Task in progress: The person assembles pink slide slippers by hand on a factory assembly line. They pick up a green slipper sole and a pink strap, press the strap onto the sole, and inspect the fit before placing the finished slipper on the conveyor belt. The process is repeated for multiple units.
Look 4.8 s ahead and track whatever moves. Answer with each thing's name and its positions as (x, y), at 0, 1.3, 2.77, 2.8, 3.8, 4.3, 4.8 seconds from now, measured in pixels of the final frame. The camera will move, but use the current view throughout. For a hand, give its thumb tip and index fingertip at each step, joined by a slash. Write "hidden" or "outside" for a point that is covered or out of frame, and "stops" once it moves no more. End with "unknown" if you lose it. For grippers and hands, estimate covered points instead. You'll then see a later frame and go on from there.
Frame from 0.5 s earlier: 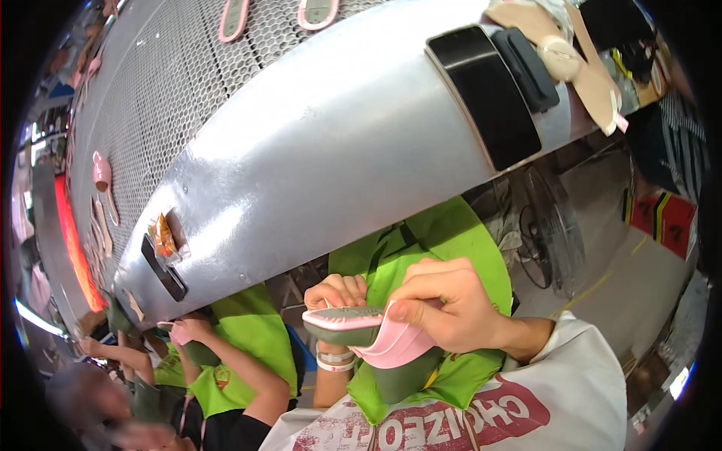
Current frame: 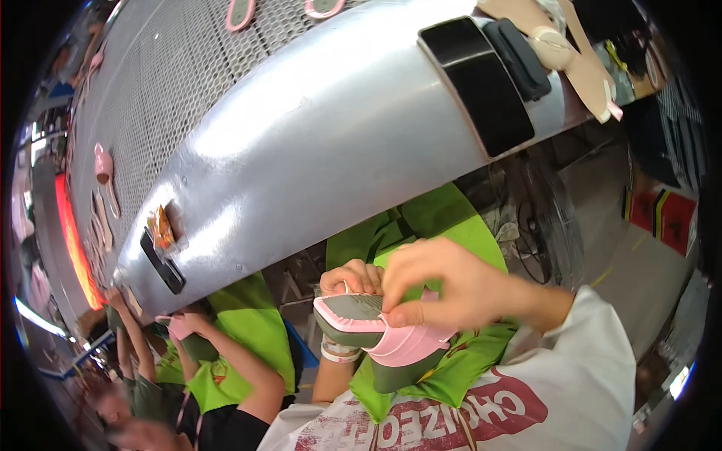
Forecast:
pink slide slipper on green shoe last: (386, 336) (416, 305) (374, 305) (373, 308) (397, 291) (395, 295) (405, 291)
left hand: (335, 286)/(359, 293) (422, 318)/(406, 289) (417, 341)/(401, 271) (406, 343)/(400, 271) (335, 310)/(363, 257) (358, 293)/(365, 251) (376, 296)/(375, 250)
right hand: (385, 338)/(394, 311) (438, 284)/(410, 237) (368, 301)/(349, 255) (379, 290)/(365, 245) (416, 336)/(413, 281) (415, 284)/(397, 250) (424, 290)/(406, 245)

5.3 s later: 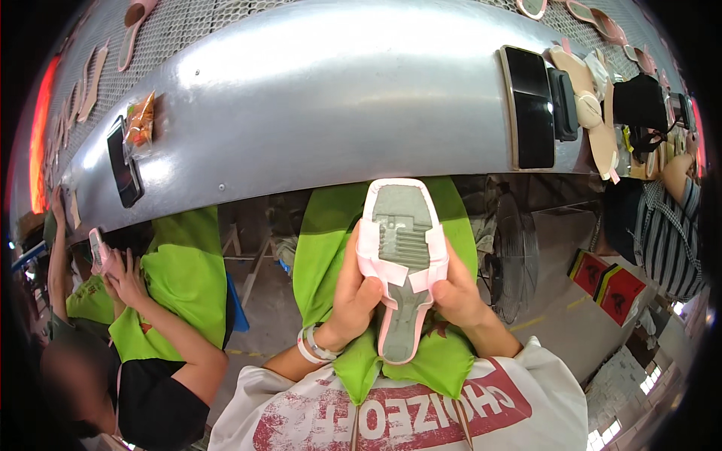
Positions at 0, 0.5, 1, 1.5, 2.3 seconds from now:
pink slide slipper on green shoe last: (403, 262) (404, 259) (406, 260) (411, 261) (439, 245)
left hand: (380, 274)/(374, 218) (393, 283)/(371, 217) (399, 289)/(373, 214) (409, 303)/(379, 215) (426, 303)/(407, 243)
right hand: (428, 284)/(414, 222) (424, 294)/(422, 219) (422, 300)/(426, 220) (422, 305)/(434, 223) (479, 254)/(452, 168)

